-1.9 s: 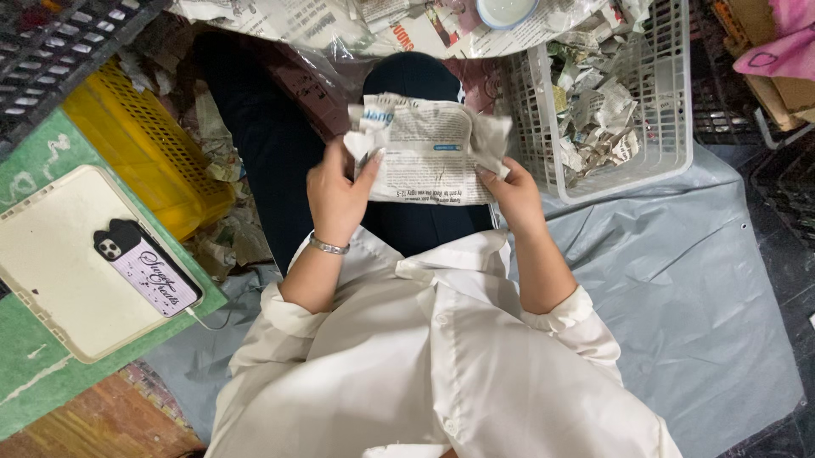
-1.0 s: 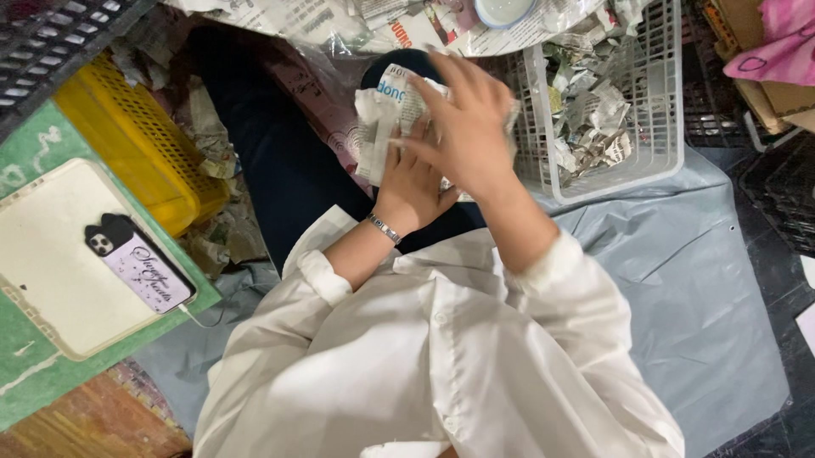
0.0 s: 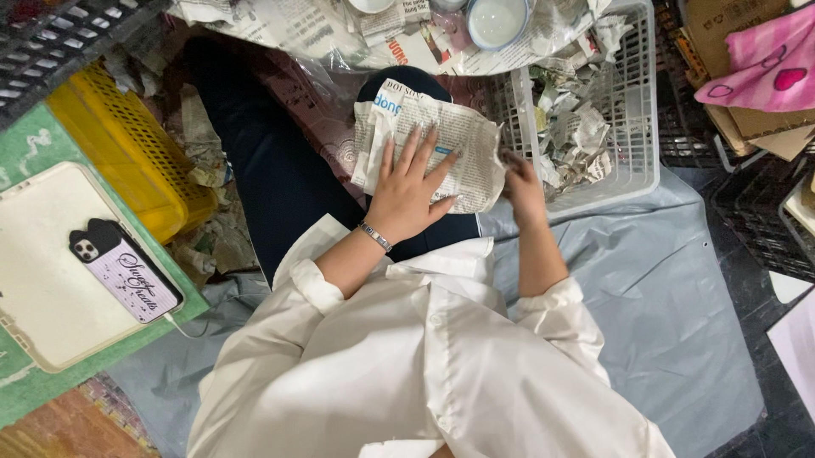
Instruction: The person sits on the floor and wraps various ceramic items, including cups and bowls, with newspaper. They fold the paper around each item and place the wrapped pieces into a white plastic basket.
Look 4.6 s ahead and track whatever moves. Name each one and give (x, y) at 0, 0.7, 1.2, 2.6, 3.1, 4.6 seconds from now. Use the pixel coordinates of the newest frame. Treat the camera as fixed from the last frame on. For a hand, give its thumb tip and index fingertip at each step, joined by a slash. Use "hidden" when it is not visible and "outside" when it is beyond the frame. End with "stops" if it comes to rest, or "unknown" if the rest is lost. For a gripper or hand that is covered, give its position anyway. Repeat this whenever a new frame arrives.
newspaper sheet with blue lettering: (430, 146) (432, 156) (430, 168) (422, 155) (427, 148) (405, 162)
left hand: (455, 199)/(454, 156) (435, 192)/(441, 153) (429, 225)/(440, 164) (387, 156)/(376, 148) (430, 179)/(423, 134) (385, 167)/(370, 134)
right hand: (508, 168)/(508, 154) (470, 213)/(464, 224) (504, 204)/(509, 167) (455, 147)/(469, 159) (454, 161)/(461, 151) (452, 181)/(432, 162)

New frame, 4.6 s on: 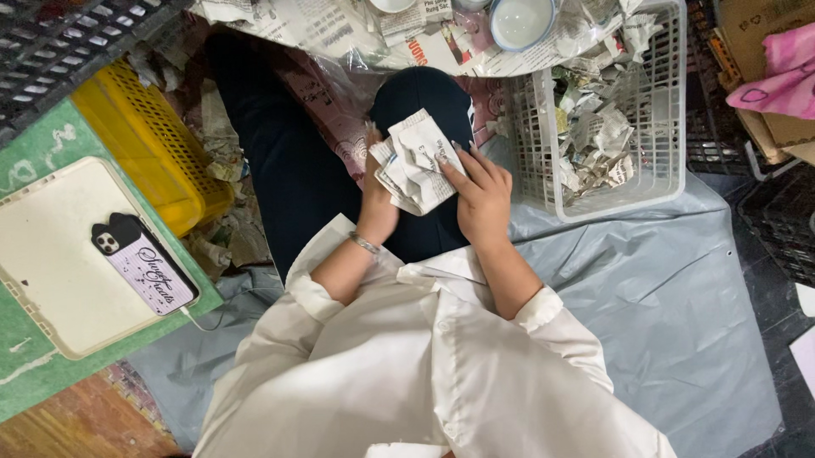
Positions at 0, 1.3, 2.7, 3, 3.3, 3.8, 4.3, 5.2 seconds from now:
newspaper sheet with blue lettering: (418, 162) (432, 133) hidden hidden hidden hidden hidden hidden
left hand: (397, 166)/(383, 131) (335, 41)/outside outside outside outside outside outside outside
right hand: (464, 183)/(445, 164) (483, 105)/(470, 72) outside unknown

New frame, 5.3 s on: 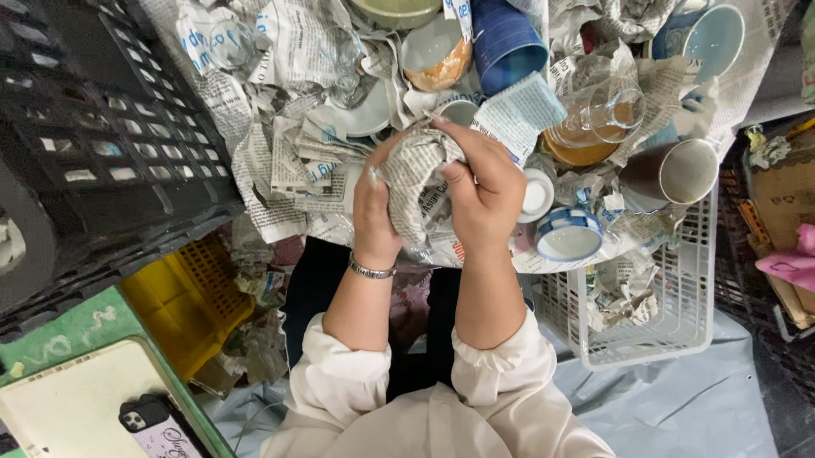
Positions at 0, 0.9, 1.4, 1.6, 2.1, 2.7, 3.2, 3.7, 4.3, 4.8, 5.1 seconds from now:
newspaper sheet with sports headline: (420, 176) (420, 162) (402, 161) (427, 159) (390, 127) (415, 115) (423, 118) (460, 115) (313, 105) (315, 105) (302, 104)
orange ceramic cup with white interior: hidden hidden hidden hidden (396, 131) (414, 137) (442, 150) (522, 115) (437, 244) (441, 202) (443, 176)
left hand: (369, 180)/(407, 134) (359, 146)/(402, 130) (349, 146)/(384, 126) (351, 145)/(394, 129) (338, 157)/(374, 135) (349, 158)/(370, 130) (352, 150)/(385, 131) (438, 169)/(409, 118) (311, 154)/(285, 128) (305, 154)/(283, 127) (295, 155)/(271, 126)
right hand: (429, 157)/(442, 113) (484, 119)/(457, 99) (443, 158)/(438, 111) (480, 131)/(478, 99) (447, 235)/(436, 198) (412, 167)/(442, 137) (456, 164)/(455, 125) (517, 130)/(534, 101) (439, 217)/(421, 215) (441, 176)/(428, 173) (456, 151)/(451, 131)

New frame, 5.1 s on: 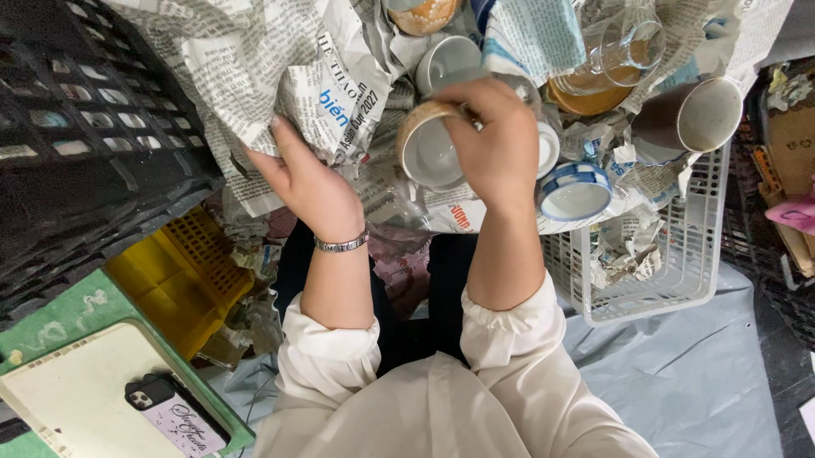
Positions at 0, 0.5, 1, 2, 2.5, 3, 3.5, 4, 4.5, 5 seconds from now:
newspaper sheet with sports headline: (278, 70) (280, 68) (278, 47) (247, 40) (215, 34) (219, 13) (270, 17) (481, 289) (494, 341) (494, 359)
orange ceramic cup with white interior: (436, 145) (483, 67) (463, 72) (485, 57) outside outside outside outside hidden hidden
left hand: (274, 127)/(246, 96) (280, 124)/(267, 99) (286, 117)/(269, 95) (267, 122)/(248, 102) (256, 137)/(230, 110) (252, 124)/(226, 101) (303, 128)/(251, 107) (441, 319)/(456, 288) (467, 382)/(427, 337) (464, 413)/(473, 370)
right hand: (449, 117)/(443, 94) (505, 71)/(517, 46) (496, 64)/(507, 44) (513, 54)/(514, 27) outside outside (446, 57)/outside (499, 378)/(525, 349) (496, 391)/(540, 339) (505, 393)/(518, 347)

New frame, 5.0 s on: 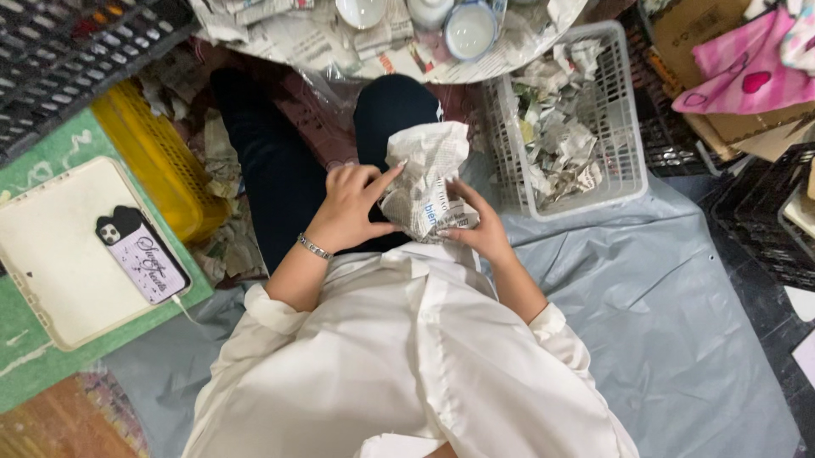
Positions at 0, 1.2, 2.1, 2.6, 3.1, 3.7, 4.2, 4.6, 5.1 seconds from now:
newspaper sheet with sports headline: (427, 178) (435, 168) (438, 166) (429, 190) (429, 178) (438, 160) (424, 155) (423, 166) (417, 163)
left hand: (397, 232)/(399, 168) (383, 209)/(390, 200) (389, 242)/(384, 173) (378, 205)/(372, 167) (448, 223)/(451, 181) (449, 191)/(449, 153) (447, 196)/(443, 149) (441, 207)/(441, 165) (410, 223)/(372, 141)
right hand: (447, 235)/(456, 185) (482, 223)/(481, 208) (487, 208)/(480, 202) (487, 197)/(483, 195) (484, 185)/(475, 189) (491, 214)/(477, 205) (464, 183)/(460, 167) (451, 203)/(454, 173) (417, 223)/(414, 184)

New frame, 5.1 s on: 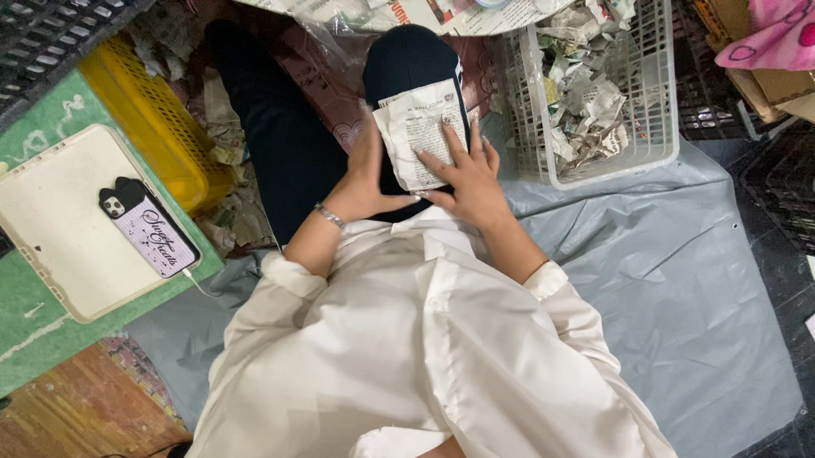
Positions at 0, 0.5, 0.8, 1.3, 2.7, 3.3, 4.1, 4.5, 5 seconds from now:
newspaper sheet with sports headline: (423, 135) (423, 141) (425, 152) (425, 142) (419, 160) (430, 175) (419, 159) (474, 72) hidden
left hand: (416, 201)/(372, 113) (443, 177)/(438, 118) (444, 199)/(440, 123) (416, 225)/(429, 172) (407, 168)/(374, 128) (422, 169)/(434, 169) (412, 166)/(418, 158) (383, 75)/(394, 78) outside
right hand: (424, 199)/(420, 157) (436, 220)/(430, 179) (491, 176)/(467, 156) (475, 173)/(443, 147) (443, 162)/(460, 164) (446, 176)/(438, 159) (455, 174)/(456, 135) (501, 84)/(508, 72) outside

